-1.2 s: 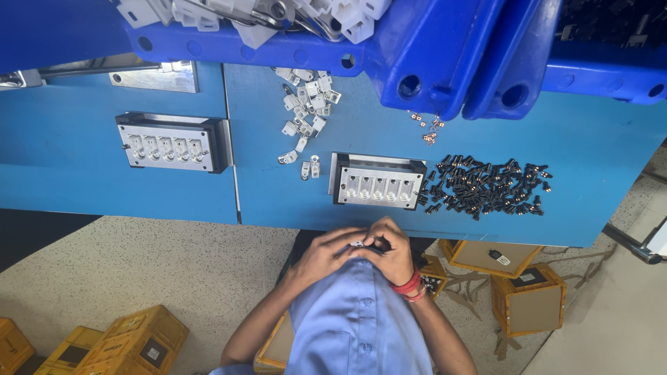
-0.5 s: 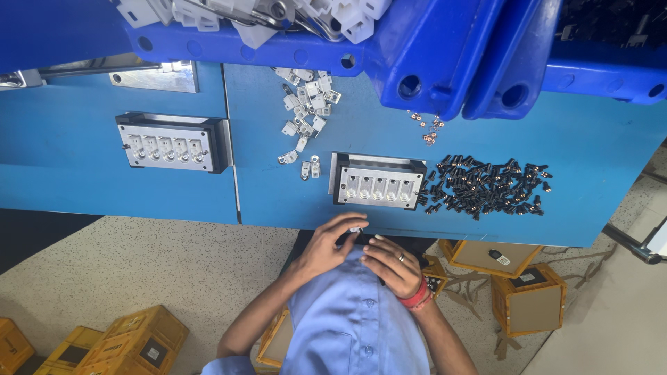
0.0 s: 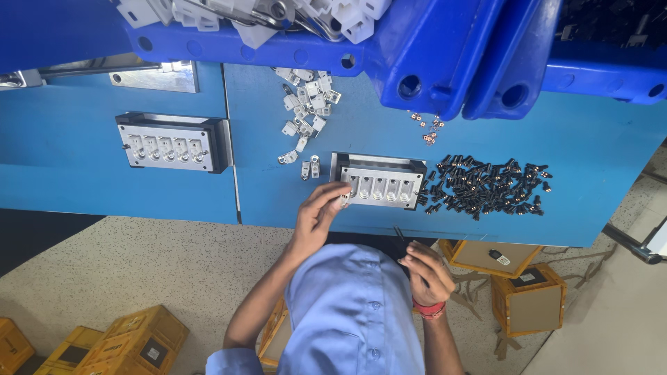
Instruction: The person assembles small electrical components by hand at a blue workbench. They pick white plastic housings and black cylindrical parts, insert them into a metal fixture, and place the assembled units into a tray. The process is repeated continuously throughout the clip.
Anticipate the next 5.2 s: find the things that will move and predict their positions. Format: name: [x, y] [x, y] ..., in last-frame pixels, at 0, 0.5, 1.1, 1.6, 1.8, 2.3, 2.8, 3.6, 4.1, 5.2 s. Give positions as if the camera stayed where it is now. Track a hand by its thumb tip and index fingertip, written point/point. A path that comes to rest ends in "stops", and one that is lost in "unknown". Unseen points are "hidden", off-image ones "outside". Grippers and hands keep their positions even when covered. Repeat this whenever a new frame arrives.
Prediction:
white plastic housing: [345, 198] [352, 185] stops
white plastic housing: [288, 157] [288, 157] [295, 175] [376, 241] [360, 239] [366, 238] [367, 187] stops
white plastic housing: [305, 170] [305, 170] [305, 170] [305, 170] [305, 170] [305, 170] [305, 170] [305, 170] [308, 178] [364, 232]
black tweezers: [402, 240] [416, 248] [427, 221] [390, 247] [381, 241] [379, 252] [422, 239] [414, 218] hidden [378, 249]
left hand: [343, 205]/[347, 188] [354, 197]/[350, 173] [301, 183]/[293, 175] [365, 252]/[375, 239] [361, 245]/[370, 231] [364, 246]/[375, 230] [367, 200]/[363, 178] [368, 198]/[362, 177] [316, 186]/[311, 171] [366, 241]/[374, 225]
right hand: [403, 259]/[406, 257] [417, 254]/[421, 250] [416, 216]/[425, 212] [368, 250]/[380, 243] [384, 244]/[384, 237] [380, 274]/[380, 267] [426, 244]/[426, 241] [400, 220]/[407, 217] [382, 242]/[384, 234] [379, 267]/[379, 261]

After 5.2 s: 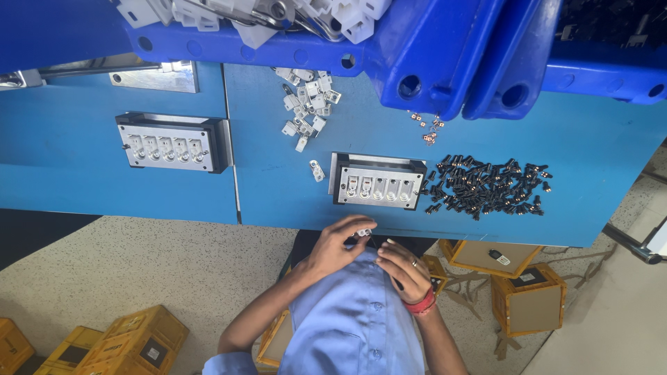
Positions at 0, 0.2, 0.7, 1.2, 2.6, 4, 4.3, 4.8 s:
white plastic housing: [364, 232] [364, 234] [364, 227] [372, 226] [380, 187] stops
white plastic housing: [317, 171] [317, 171] [317, 171] [317, 171] [376, 246] [394, 190] stops
white plastic housing: [301, 144] [301, 144] [301, 144] [301, 144] [301, 144] [301, 144] [301, 144] [323, 197]
black tweezers: [378, 249] [380, 255] [375, 251] [383, 243] [388, 256] hidden [445, 229] [422, 241]
left hand: [366, 241]/[374, 225] [361, 239]/[374, 226] [362, 234]/[376, 221] [367, 234]/[378, 216] [374, 254]/[380, 236] [391, 197]/[389, 174] [316, 157]/[312, 141] [324, 207]/[318, 194]
right hand: [379, 267]/[379, 261] [379, 270]/[380, 262] [379, 277]/[379, 266] [384, 263]/[388, 257] [385, 259]/[389, 254] [441, 268]/[441, 264] [437, 222]/[444, 213] [405, 237]/[408, 231]

